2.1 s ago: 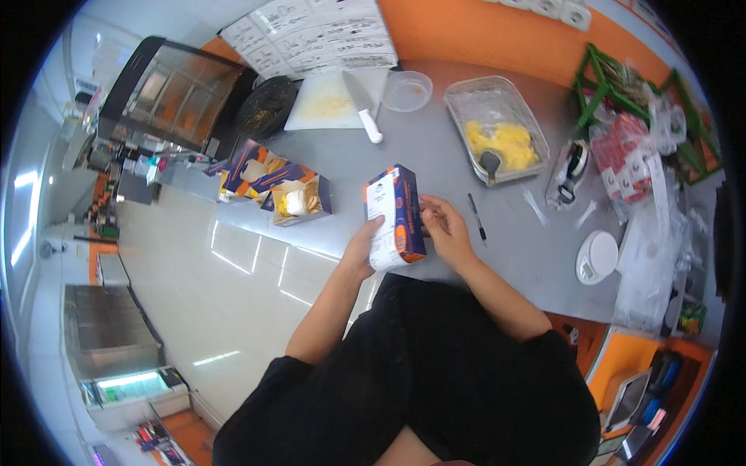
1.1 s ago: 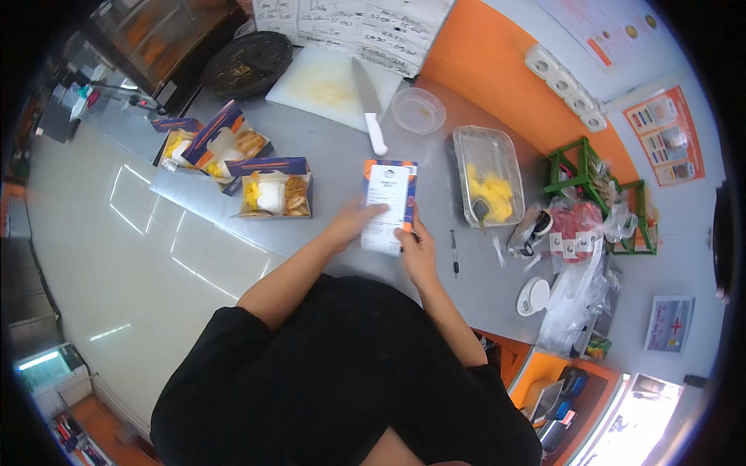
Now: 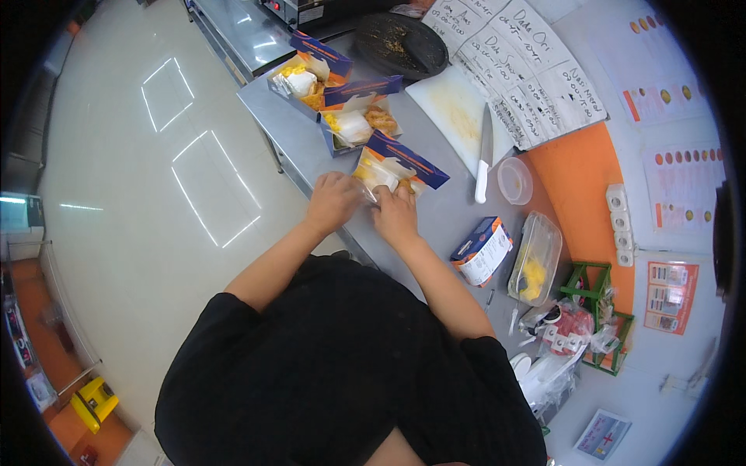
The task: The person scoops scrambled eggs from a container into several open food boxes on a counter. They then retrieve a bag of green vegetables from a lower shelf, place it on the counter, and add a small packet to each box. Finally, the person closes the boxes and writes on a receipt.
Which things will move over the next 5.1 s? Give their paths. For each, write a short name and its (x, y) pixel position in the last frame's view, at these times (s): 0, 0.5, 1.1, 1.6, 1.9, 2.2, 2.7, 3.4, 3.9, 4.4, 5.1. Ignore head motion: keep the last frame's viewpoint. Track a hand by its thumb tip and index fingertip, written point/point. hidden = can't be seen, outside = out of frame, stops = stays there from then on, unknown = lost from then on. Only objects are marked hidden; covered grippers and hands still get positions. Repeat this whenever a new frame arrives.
blue and orange Mang Katsu food box: (394, 172) (396, 174) (397, 189) (397, 195) (398, 198) (397, 199) (396, 214) (396, 211) (392, 219) (388, 225) (384, 229)
left hand: (359, 202)/(360, 195) (362, 199)/(363, 192) (389, 174)/(365, 146) (365, 178)/(368, 164) (367, 179)/(371, 161) (359, 192)/(370, 165) (361, 209)/(366, 180) (377, 196)/(369, 180) (356, 222)/(376, 194) (345, 225)/(367, 191) (348, 245)/(362, 202)
right hand: (379, 209)/(377, 188) (381, 210)/(373, 181) (412, 178)/(442, 176) (426, 196)/(430, 184) (421, 198)/(429, 186) (425, 212)/(429, 184) (418, 219)/(426, 196) (415, 211)/(427, 193) (431, 230)/(418, 208) (420, 234)/(415, 206) (426, 244)/(417, 218)

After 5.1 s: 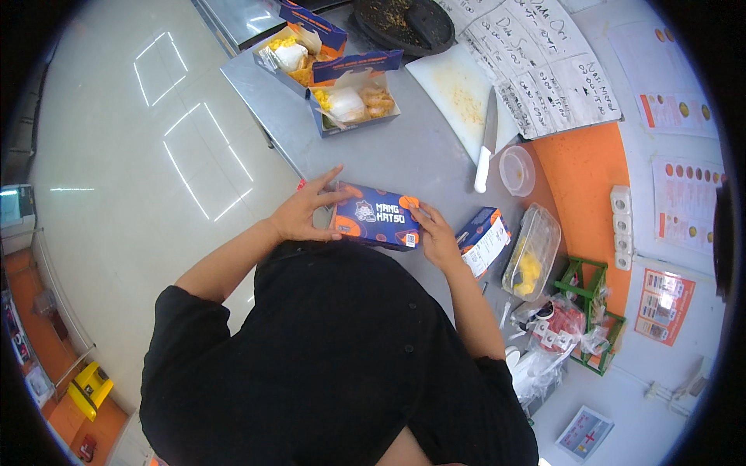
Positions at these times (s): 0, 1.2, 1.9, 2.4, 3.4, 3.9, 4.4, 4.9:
blue and orange Mang Katsu food box: (375, 217) (384, 215) (382, 210) (385, 203) (390, 178) (376, 189) (381, 196) (382, 202)
left hand: (336, 235)/(352, 188) (366, 231)/(354, 226) (375, 217)/(350, 209) (375, 197)/(342, 195) (355, 144)/(359, 135) (332, 148)/(346, 153) (339, 196)/(357, 156) (344, 185)/(362, 155)
right hand: (419, 232)/(411, 205) (421, 217)/(425, 197) (423, 214)/(424, 195) (428, 206)/(423, 194) (447, 178)/(422, 185) (390, 227)/(407, 186) (392, 233)/(419, 190) (410, 224)/(420, 199)

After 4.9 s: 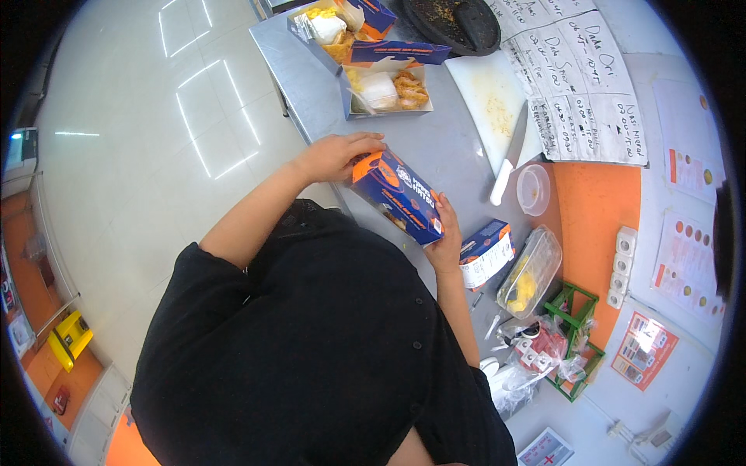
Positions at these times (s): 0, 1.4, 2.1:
blue and orange Mang Katsu food box: (397, 197) (415, 195) (421, 187)
left hand: (361, 172)/(386, 145) (409, 204)/(396, 183) (409, 204)/(402, 173)
right hand: (420, 223)/(437, 202) (435, 205)/(427, 200) (450, 199)/(436, 193)

